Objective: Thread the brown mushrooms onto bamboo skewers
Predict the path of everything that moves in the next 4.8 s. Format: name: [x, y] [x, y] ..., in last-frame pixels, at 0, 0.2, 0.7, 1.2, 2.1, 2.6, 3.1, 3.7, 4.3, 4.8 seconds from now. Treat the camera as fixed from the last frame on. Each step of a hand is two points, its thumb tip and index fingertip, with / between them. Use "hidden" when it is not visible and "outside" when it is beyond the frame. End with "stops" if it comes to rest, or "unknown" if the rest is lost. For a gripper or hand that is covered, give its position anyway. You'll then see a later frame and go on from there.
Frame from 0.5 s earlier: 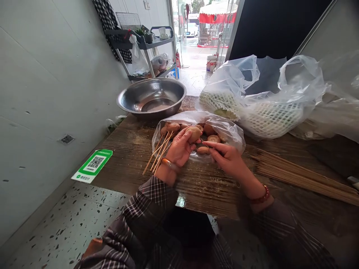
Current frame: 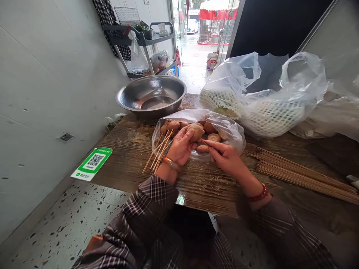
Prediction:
large brown mushroom: [195, 132] [196, 132] [201, 137] [199, 137] [195, 136] [198, 138] [189, 135] [198, 138] [196, 137] [193, 138]
bamboo skewer: [216, 150] [217, 150] [220, 154] [220, 154] [217, 154] [217, 154] [209, 156] [211, 157] [208, 163] [206, 168]
left hand: [197, 129]/[197, 126] [199, 130]/[197, 126] [204, 133]/[206, 132] [203, 134]/[201, 124] [197, 131]/[197, 129] [202, 134]/[200, 128] [193, 127]/[194, 127] [201, 131]/[200, 131] [198, 130]/[199, 129] [197, 131]/[198, 131]
right hand: [208, 148]/[200, 141] [208, 148]/[201, 142] [208, 145]/[205, 149] [206, 146]/[204, 151] [206, 147]/[202, 150] [205, 145]/[204, 151] [201, 149]/[197, 150] [204, 147]/[200, 150] [225, 140]/[217, 139] [255, 152]/[252, 152]

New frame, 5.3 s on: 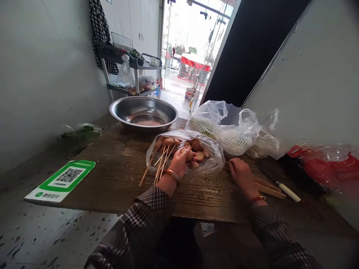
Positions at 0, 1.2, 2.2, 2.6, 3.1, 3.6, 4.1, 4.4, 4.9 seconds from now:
bamboo skewer: [238, 171] [219, 171] [209, 176] [204, 175] [204, 175] [202, 173] [201, 171] [203, 174] [203, 175]
left hand: [193, 148]/[190, 149] [185, 145]/[189, 147] [185, 146]/[191, 147] [186, 147]/[192, 147] [187, 148]/[192, 148] [186, 146]/[192, 147] [185, 146]/[191, 147] [185, 143]/[188, 147] [192, 145]/[191, 149]
right hand: [230, 164]/[229, 164] [210, 164]/[206, 164] [200, 172]/[195, 168] [196, 169]/[193, 165] [196, 168]/[192, 166] [194, 164]/[191, 162] [193, 162]/[190, 163] [199, 172]/[197, 171] [201, 174]/[196, 172]

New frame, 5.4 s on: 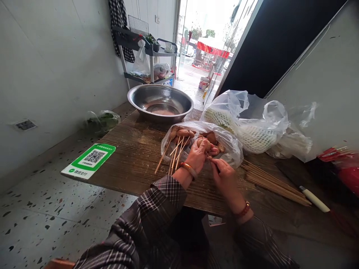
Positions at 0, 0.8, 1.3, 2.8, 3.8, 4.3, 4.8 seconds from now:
large brown mushroom: [203, 145] [206, 145] [208, 147] [207, 146] [227, 151] [223, 151] [217, 158]
small brown mushroom: hidden hidden hidden hidden hidden [208, 148] [203, 140]
bamboo skewer: hidden hidden hidden [214, 178] [237, 185] [237, 186] [235, 189]
bamboo skewer: [216, 168] [214, 166] [217, 169] [215, 179] [240, 187] [238, 187] [236, 190]
left hand: [209, 138]/[206, 141] [214, 141]/[209, 141] [216, 143]/[210, 141] [210, 137]/[210, 139] [213, 156]/[213, 154] [211, 154]/[208, 147] [203, 137]/[201, 135]
right hand: [212, 163]/[208, 163] [209, 156]/[204, 157] [213, 161]/[208, 160] [209, 157]/[208, 161] [227, 159]/[222, 161] [225, 162]/[218, 165] [221, 168]/[215, 173]

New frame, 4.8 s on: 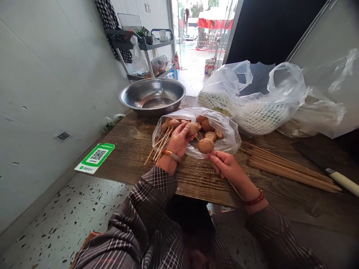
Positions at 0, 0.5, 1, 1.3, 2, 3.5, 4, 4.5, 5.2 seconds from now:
large brown mushroom: [206, 146] [206, 147] [205, 148] [204, 149] [201, 146] [203, 147] [204, 144] [198, 139] [195, 143]
small brown mushroom: [192, 129] [194, 129] [194, 130] [193, 133] [187, 133] [194, 138] [195, 135] [192, 128] [190, 133]
bamboo skewer: [226, 177] [225, 176] [225, 175] [224, 174] [214, 157] hidden [214, 156] [207, 155] [202, 158]
bamboo skewer: [227, 178] [226, 177] [226, 175] [225, 174] [215, 157] hidden [215, 156] [209, 155] [204, 157]
left hand: [192, 126]/[190, 123] [194, 126]/[193, 124] [195, 128]/[192, 128] [194, 129]/[194, 125] [184, 124]/[188, 125] [196, 126]/[197, 133] [191, 123]/[197, 126] [192, 122]/[198, 124] [184, 120]/[194, 125]
right hand: [209, 156]/[206, 162] [208, 156]/[205, 162] [205, 158]/[206, 164] [205, 158]/[206, 164] [206, 153]/[204, 153] [209, 153]/[209, 156] [208, 151]/[206, 149] [204, 153]/[200, 152] [199, 154]/[198, 163]

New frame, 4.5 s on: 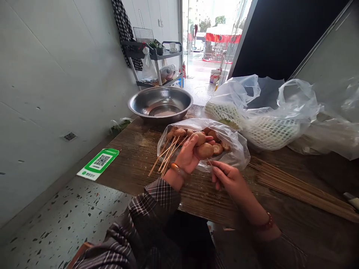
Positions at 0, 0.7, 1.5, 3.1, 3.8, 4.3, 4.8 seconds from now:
large brown mushroom: [205, 150] [202, 155] [203, 156] [175, 129] stops
small brown mushroom: [199, 139] [196, 143] [198, 144] hidden [177, 122] stops
bamboo skewer: [214, 169] [208, 171] [209, 174] [171, 149] [160, 152] stops
bamboo skewer: [216, 169] [210, 171] [211, 174] [175, 150] [163, 153] stops
left hand: [200, 134]/[206, 136] [192, 131]/[201, 136] [195, 131]/[202, 139] unknown
right hand: [212, 167]/[206, 164] [206, 167]/[204, 176] [206, 167]/[206, 178] [162, 135]/[170, 145] [186, 157]/[192, 165] [262, 156]/[259, 160] [247, 160]/[246, 163]

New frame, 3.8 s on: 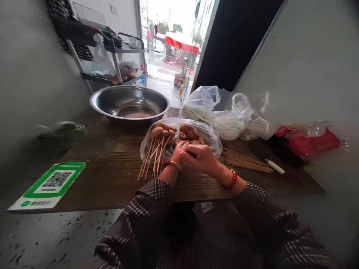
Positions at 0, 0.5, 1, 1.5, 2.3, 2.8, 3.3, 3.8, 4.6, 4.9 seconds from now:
bamboo skewer: hidden hidden [237, 157] [249, 153] [210, 152] [211, 157] [213, 165] [218, 164] [218, 163] [212, 164]
right hand: [181, 153]/[185, 160] [229, 146]/[227, 150] [219, 152]/[219, 154] [231, 136]/[228, 136] [193, 140]/[187, 138] [198, 143]/[194, 144] [198, 145]/[196, 147] [206, 137]/[205, 145] [205, 138]/[202, 143] [200, 144]/[197, 145]

